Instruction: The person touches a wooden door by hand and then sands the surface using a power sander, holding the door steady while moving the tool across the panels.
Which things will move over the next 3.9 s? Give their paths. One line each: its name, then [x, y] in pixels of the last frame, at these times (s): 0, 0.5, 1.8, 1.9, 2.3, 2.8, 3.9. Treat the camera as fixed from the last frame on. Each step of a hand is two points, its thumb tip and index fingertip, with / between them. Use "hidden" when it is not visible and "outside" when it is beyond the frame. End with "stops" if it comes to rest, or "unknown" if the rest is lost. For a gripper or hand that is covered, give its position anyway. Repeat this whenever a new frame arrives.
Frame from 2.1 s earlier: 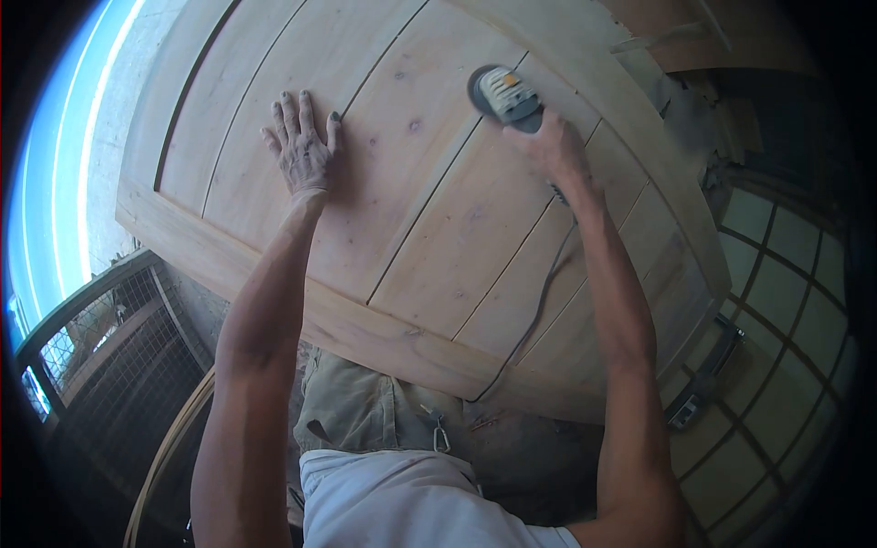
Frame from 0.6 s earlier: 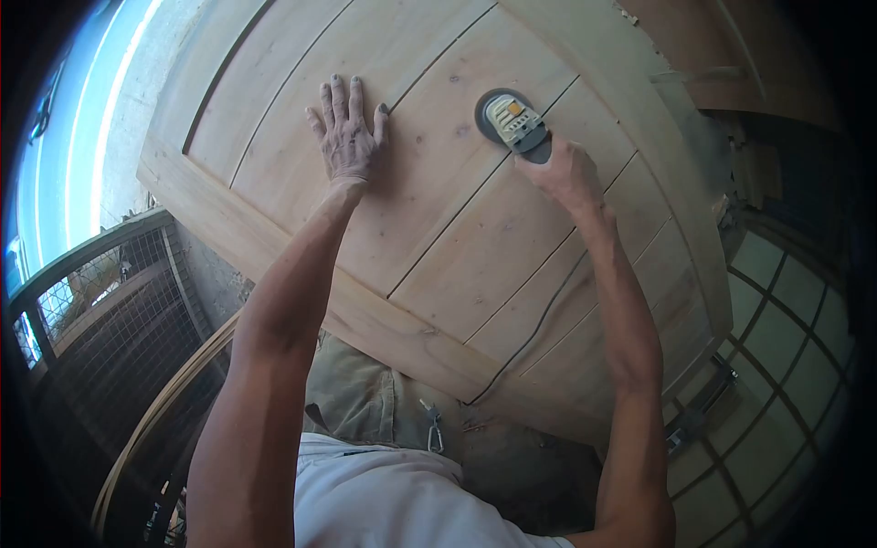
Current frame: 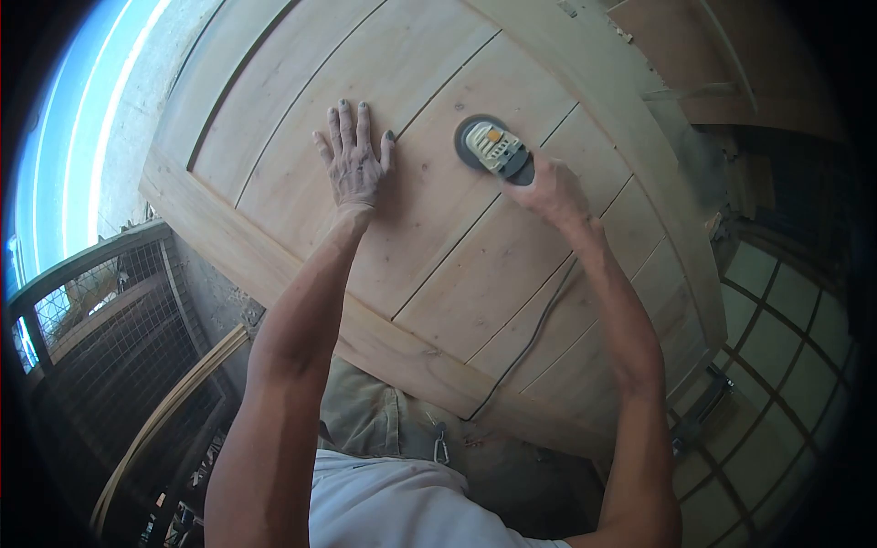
corded power sander with round disc: [500, 153] [472, 109] [538, 134] [520, 157] [518, 87] [517, 80] [483, 406]
left hand: [388, 133]/[361, 102] [383, 133]/[361, 103] [382, 134]/[361, 102] [382, 134]/[361, 102] [382, 133]/[361, 102] [383, 134]/[361, 102] [458, 160]/[436, 118]
right hand: [506, 174]/[529, 161] [479, 137]/[499, 124] [531, 164]/[548, 163] [520, 178]/[541, 176] [513, 113]/[532, 118] [513, 105]/[533, 109] [466, 427]/[480, 420]

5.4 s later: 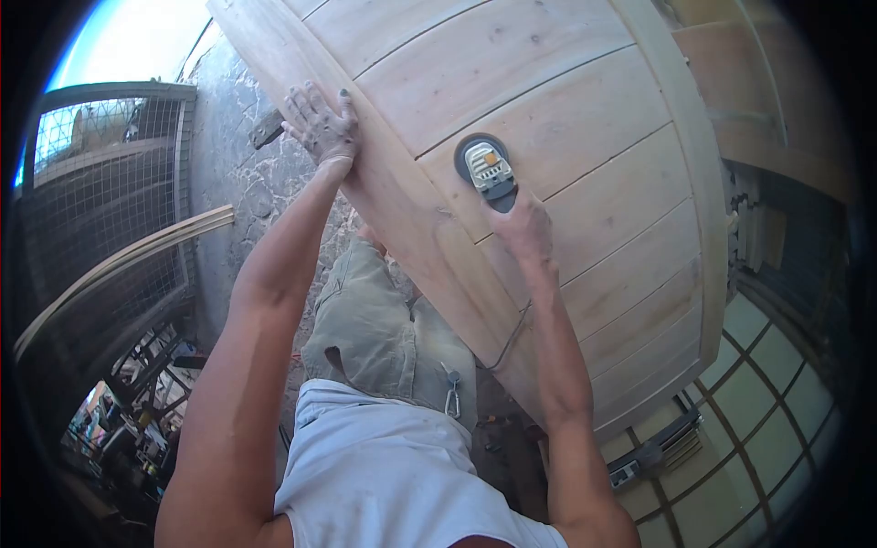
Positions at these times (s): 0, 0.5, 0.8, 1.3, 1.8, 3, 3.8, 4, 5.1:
corded power sander with round disc: [491, 175] [477, 153] [554, 110] [495, 116] [607, 40] [488, 13] [553, 142] [519, 177] [596, 137]
right hand: [484, 202]/[511, 193] [480, 179]/[506, 167] [551, 135]/[574, 136] [499, 139]/[524, 129] [597, 53]/[613, 69] [492, 33]/[518, 29] [548, 167]/[571, 168] [533, 195]/[557, 184] [587, 160]/[604, 167]

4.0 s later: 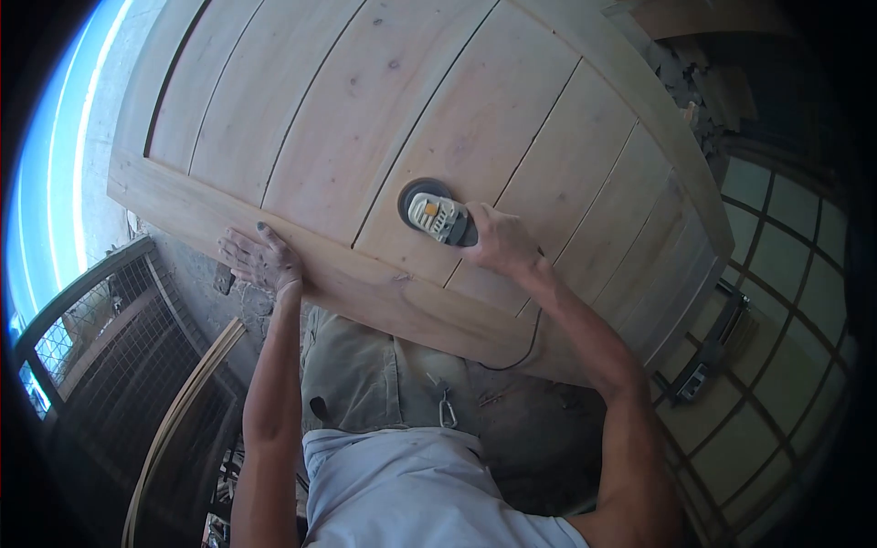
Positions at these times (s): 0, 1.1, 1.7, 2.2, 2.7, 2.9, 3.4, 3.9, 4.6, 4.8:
corded power sander with round disc: [440, 218] [496, 133] [479, 126] [450, 195] [503, 112] [458, 152] [514, 21] [578, 57] [584, 64] [588, 100]
left hand: [262, 221]/[225, 229] [261, 221]/[225, 229] [261, 222]/[226, 230] [261, 221]/[224, 229] [275, 200]/[236, 201] [331, 94]/[290, 78] [360, 71]/[323, 49] unknown
right hand: [460, 229]/[479, 202] [496, 165]/[519, 156] [483, 156]/[509, 136] [460, 222]/[484, 196] [500, 142]/[523, 133] [468, 170]/[494, 152] [509, 41]/[525, 51] [580, 77]/[582, 73] [583, 85]/[587, 79] [587, 126]/[594, 123]

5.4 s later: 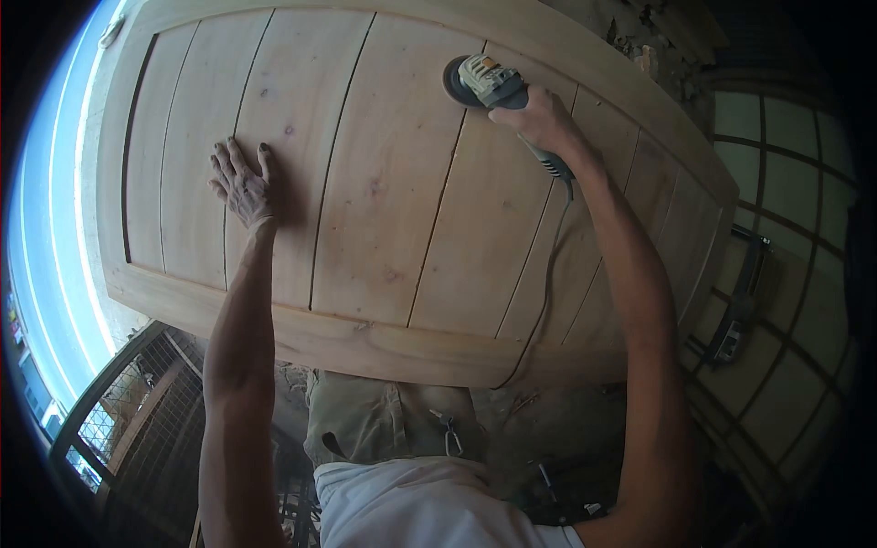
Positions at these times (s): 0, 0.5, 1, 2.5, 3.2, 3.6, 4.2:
corded power sander with round disc: [492, 85] [456, 165] [429, 144] [439, 155] [425, 147] [373, 171] [379, 76]
right hand: [495, 116]/[514, 110] [468, 195]/[490, 180] [445, 172]/[464, 149] [449, 187]/[471, 167] [437, 173]/[458, 152] [387, 187]/[408, 159] [388, 103]/[414, 79]

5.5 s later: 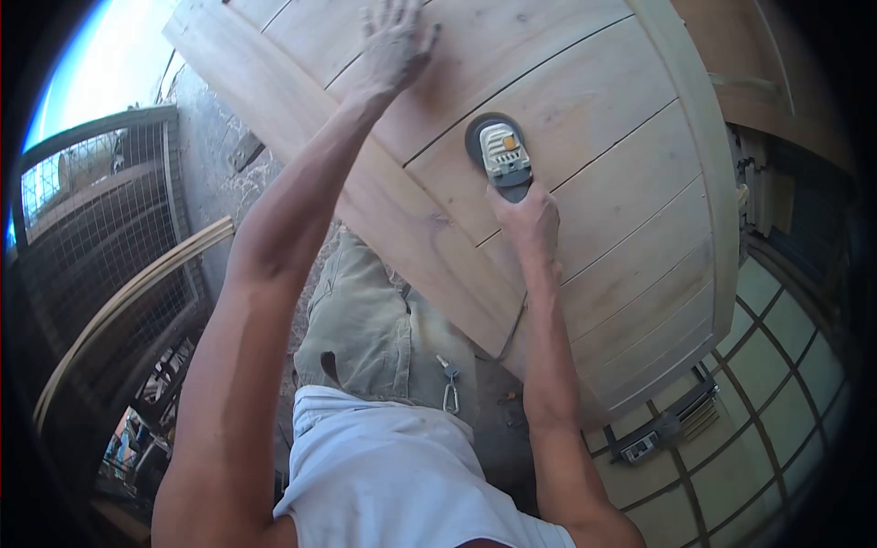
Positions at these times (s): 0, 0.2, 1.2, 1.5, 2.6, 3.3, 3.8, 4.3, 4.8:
corded power sander with round disc: [503, 158] [463, 163] [520, 252] [512, 252] [516, 220] [543, 199] [529, 199] [528, 215] [526, 205]
left hand: [434, 27]/outside [317, 77]/[277, 61] [321, 80]/[281, 67] [317, 79]/[277, 65] [311, 81]/[272, 67] [309, 80]/[271, 67] unknown
right hand: [488, 192]/[514, 186] [456, 197]/[486, 184] [510, 277]/[535, 270] [502, 279]/[528, 269] [510, 248]/[536, 233] [530, 229]/[556, 219] [527, 228]/[552, 213] [532, 240]/[556, 225] [529, 232]/[554, 216]

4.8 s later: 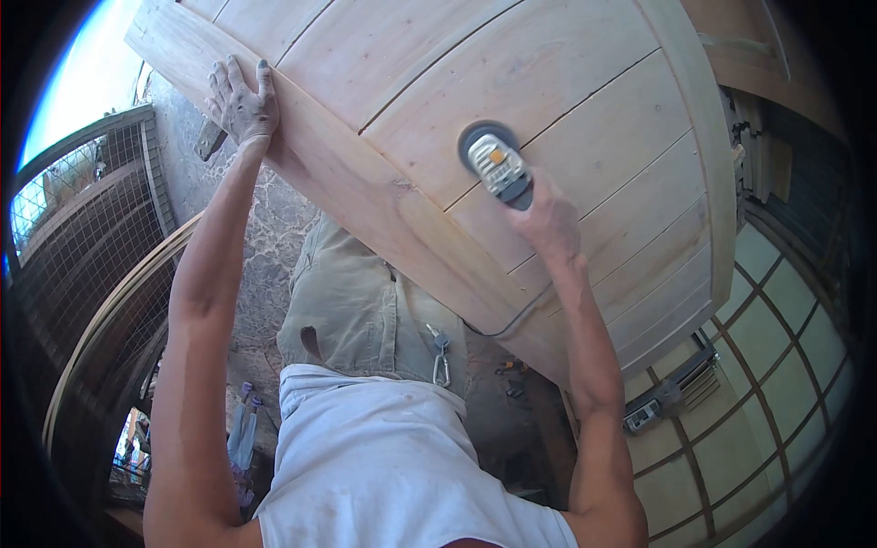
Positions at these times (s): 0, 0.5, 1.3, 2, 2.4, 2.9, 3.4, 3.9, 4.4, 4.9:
corded power sander with round disc: [499, 167] [498, 186] [541, 185] [504, 213] [484, 221] [612, 117] [546, 128] [509, 133] [578, 69] [539, 74]
right hand: [503, 196]/[530, 177] [494, 216]/[527, 198] [532, 216]/[556, 206] [499, 239]/[527, 226] [482, 251]/[513, 233] [605, 141]/[626, 139] [549, 155]/[573, 147] [520, 162]/[542, 136] [568, 95]/[589, 102] [527, 102]/[544, 97]

